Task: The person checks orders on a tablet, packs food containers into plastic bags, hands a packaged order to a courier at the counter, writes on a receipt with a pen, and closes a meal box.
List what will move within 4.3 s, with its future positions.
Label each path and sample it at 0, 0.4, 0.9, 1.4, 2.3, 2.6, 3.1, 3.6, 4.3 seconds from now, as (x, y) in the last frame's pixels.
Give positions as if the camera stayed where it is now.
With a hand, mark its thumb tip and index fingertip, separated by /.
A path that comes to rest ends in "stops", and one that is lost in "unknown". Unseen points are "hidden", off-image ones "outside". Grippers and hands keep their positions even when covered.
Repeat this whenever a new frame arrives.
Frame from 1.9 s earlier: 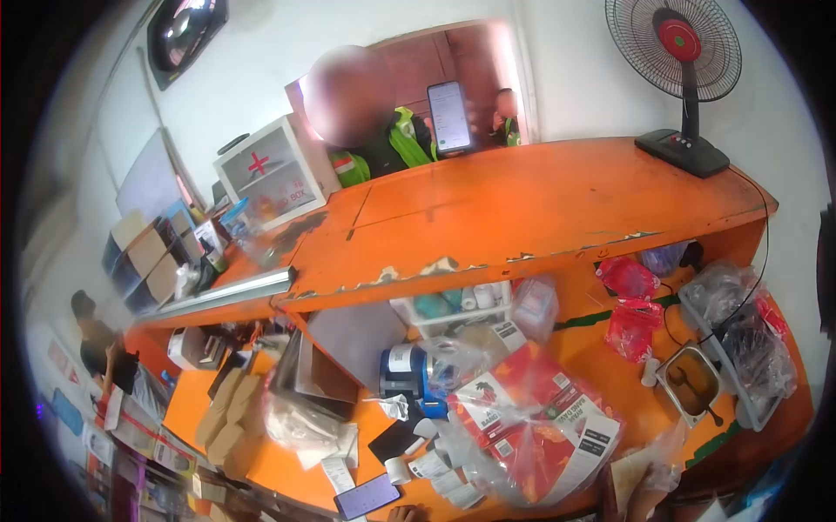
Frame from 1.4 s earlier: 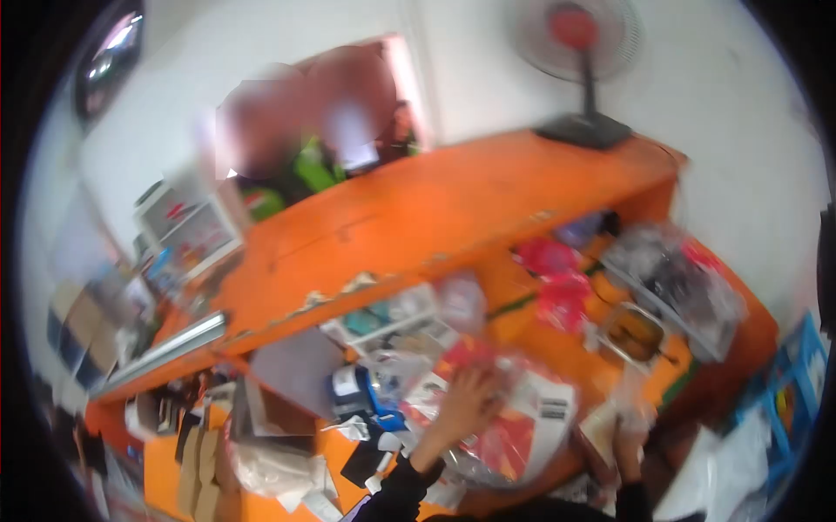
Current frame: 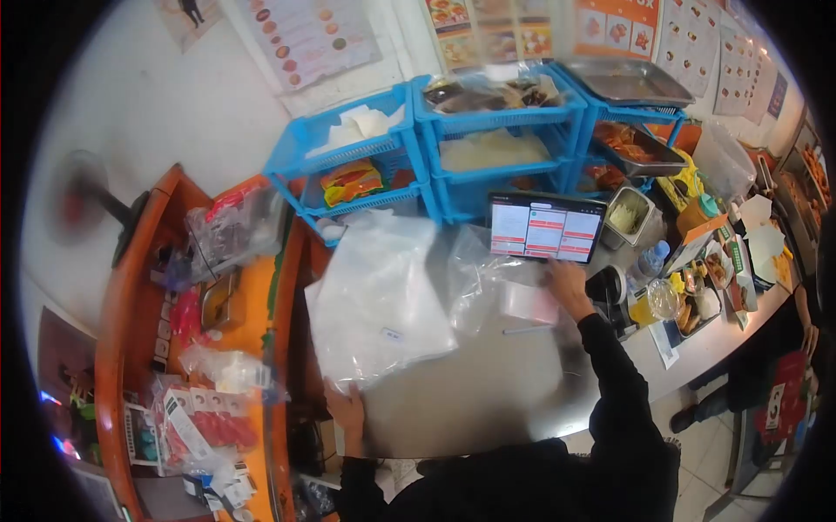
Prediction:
left hand: (353, 384)/(325, 380) (352, 383)/(325, 377) (352, 382)/(325, 377) (352, 382)/(326, 378) (351, 382)/(324, 377) (352, 382)/(325, 378) (351, 382)/(326, 378) (351, 382)/(324, 379) (372, 424)/(345, 415)
right hand: (549, 274)/(549, 252) (567, 238)/(582, 198) (582, 227)/(581, 195) (587, 220)/(585, 193) (590, 223)/(585, 196) (590, 218)/(586, 193) (591, 211)/(586, 189) (586, 213)/(585, 191) (293, 383)/(271, 373)

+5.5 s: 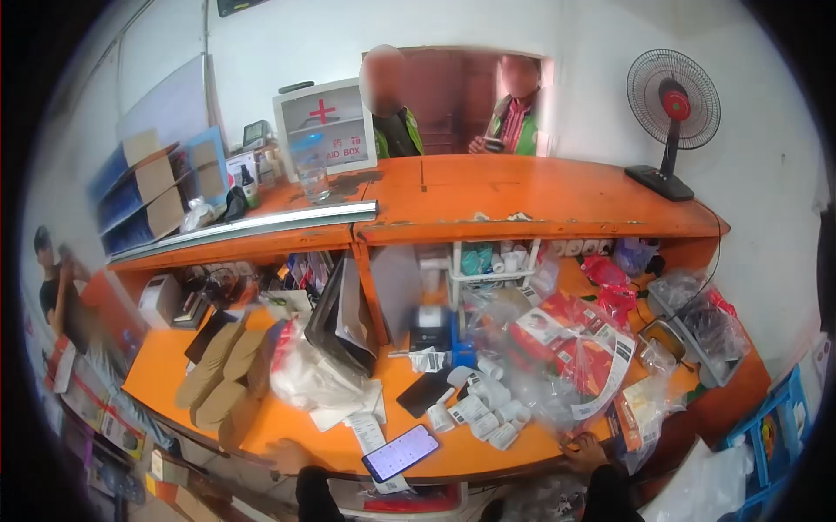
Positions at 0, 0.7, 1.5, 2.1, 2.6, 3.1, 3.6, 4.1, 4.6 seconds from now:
small clear plastic bag with boxed order: (645, 412) (645, 412) (645, 412) (645, 412) (646, 403) (695, 303) (546, 161) (609, 171) hidden

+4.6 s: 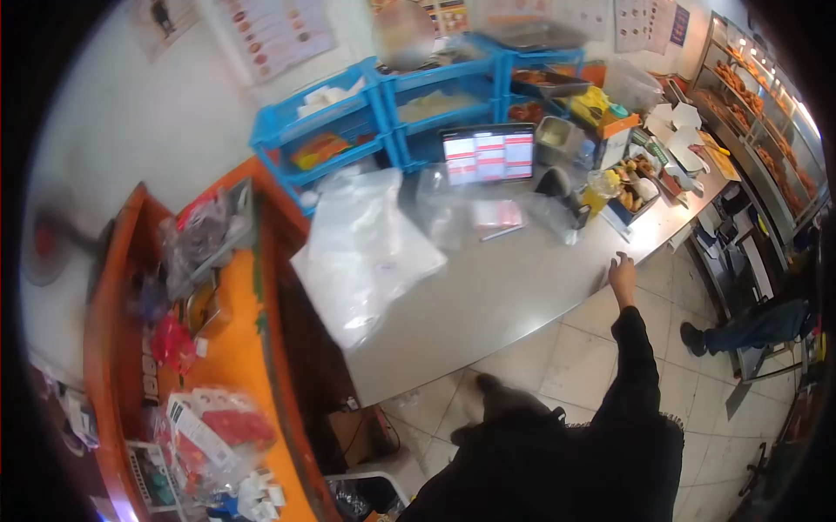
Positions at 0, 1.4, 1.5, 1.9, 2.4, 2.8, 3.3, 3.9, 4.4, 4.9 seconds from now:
orange Mang Katsu meal box: (630, 180) (630, 174) (630, 180) (643, 208) (611, 239) stops
blue ballpoint pen: (500, 234) (500, 234) (500, 234) (500, 234) (500, 234) (523, 237) (533, 300) (527, 290) (548, 280) (538, 280)
white paper receipt: (617, 226) (600, 256) (600, 255) (603, 252) (510, 291) (507, 289) (507, 287) (506, 283) stops
left hand: (275, 504)/(270, 508) (594, 271)/(595, 256) (593, 264)/(593, 248) (600, 268)/(594, 246) (501, 297)/(479, 274) (497, 291)/(483, 274) (490, 292)/(482, 273) (493, 287)/(481, 272) stops
right hand: (613, 261)/(618, 254) (628, 208)/(629, 195) (637, 217)/(637, 207) (658, 246)/(655, 240) (542, 266)/(529, 250) (518, 241)/(515, 240) (518, 277)/(518, 276) (511, 271)/(514, 270) (519, 268)/(525, 280) (507, 280)/(519, 288)

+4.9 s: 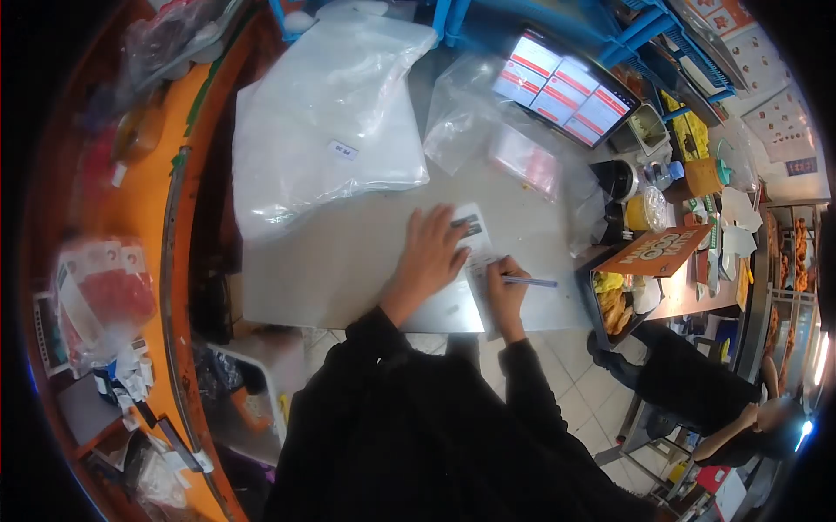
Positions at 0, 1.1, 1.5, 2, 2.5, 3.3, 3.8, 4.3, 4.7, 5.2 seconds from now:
blue ballpoint pen: (526, 281) (588, 375) (525, 299) (530, 292) (531, 292) (533, 291) (537, 290) (536, 293) (537, 298) (588, 355)
white paper receipt: (481, 264) (491, 276) (483, 273) (482, 272) (481, 271) (483, 273) (482, 275) (484, 273) (487, 275) (511, 296)
right hand: (491, 258)/(499, 277) (611, 349)/(615, 340) (496, 269)/(503, 278) (498, 265)/(504, 282) (501, 268)/(507, 283) (503, 268)/(508, 285) (503, 269)/(511, 287) (508, 272)/(512, 287) (512, 270)/(508, 281) (598, 326)/(602, 324)

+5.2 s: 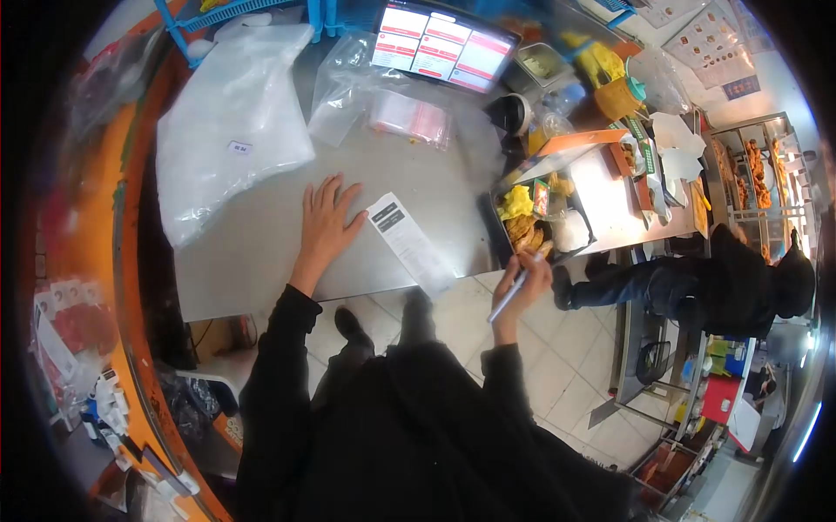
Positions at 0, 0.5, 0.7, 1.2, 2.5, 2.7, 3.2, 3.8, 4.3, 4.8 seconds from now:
orange Mang Katsu meal box: (545, 211) (545, 215) (544, 214) (536, 216) (536, 216) (536, 216) (536, 216) (536, 216) (547, 213) (520, 230)
blue ballpoint pen: (512, 291) (558, 295) (555, 297) (434, 268) (445, 248) (445, 250) (445, 250) (429, 251) (340, 262) (340, 262)
white paper receipt: (410, 244) (402, 246) (403, 244) (392, 236) (391, 235) (391, 235) (389, 233) (390, 234) (394, 238) (398, 238)
left hand: (361, 211)/(358, 188) (376, 230)/(374, 208) (378, 229)/(371, 201) (370, 224)/(373, 203) unknown
right hand: (511, 257)/(518, 255) (550, 270)/(560, 272) (550, 270)/(558, 271) (411, 236)/(413, 233) (416, 230)/(427, 250) (420, 223)/(425, 240) (413, 234)/(427, 254) (420, 225)/(423, 229) (559, 273)/(578, 276) (510, 296)/(534, 282)

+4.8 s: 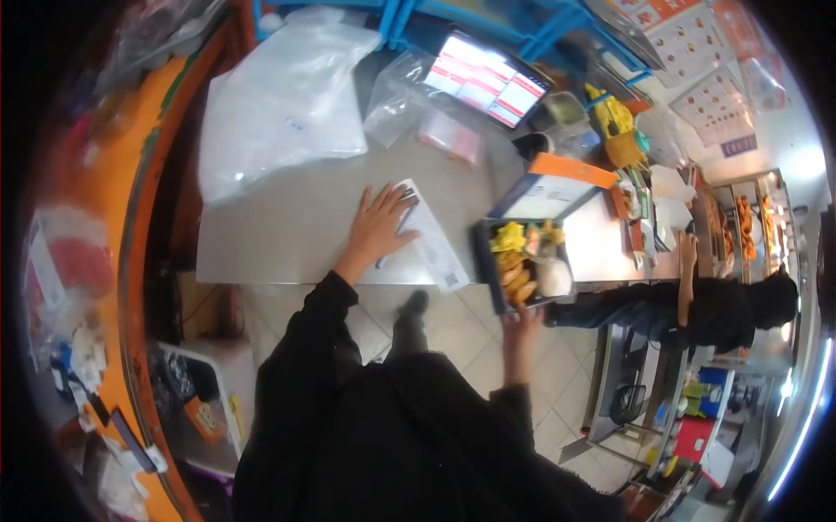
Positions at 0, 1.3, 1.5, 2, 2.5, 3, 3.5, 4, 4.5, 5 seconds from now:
orange Mang Katsu meal box: (532, 251) (459, 188) (457, 192) (467, 187) (461, 190) (467, 191) (480, 203) (472, 219) (462, 228) (450, 235)
white paper receipt: (432, 238) (408, 271) stops
left hand: (416, 233)/(413, 200) (424, 149)/(406, 117) (394, 227)/(390, 193) (397, 247)/(393, 200) (397, 230)/(385, 178) (470, 89)/(452, 66) (414, 211)/(434, 190) (422, 238)/(417, 221) (420, 257)/(410, 236) (405, 282)/(401, 254)
right hand: (520, 305)/(539, 298) (464, 256)/(469, 242) (448, 248)/(450, 237) (461, 245)/(466, 237) (458, 259)/(462, 241) (537, 122)/(557, 117) (545, 250)/(545, 229) (535, 267)/(534, 248) (527, 271)/(531, 257) (518, 275)/(526, 264)

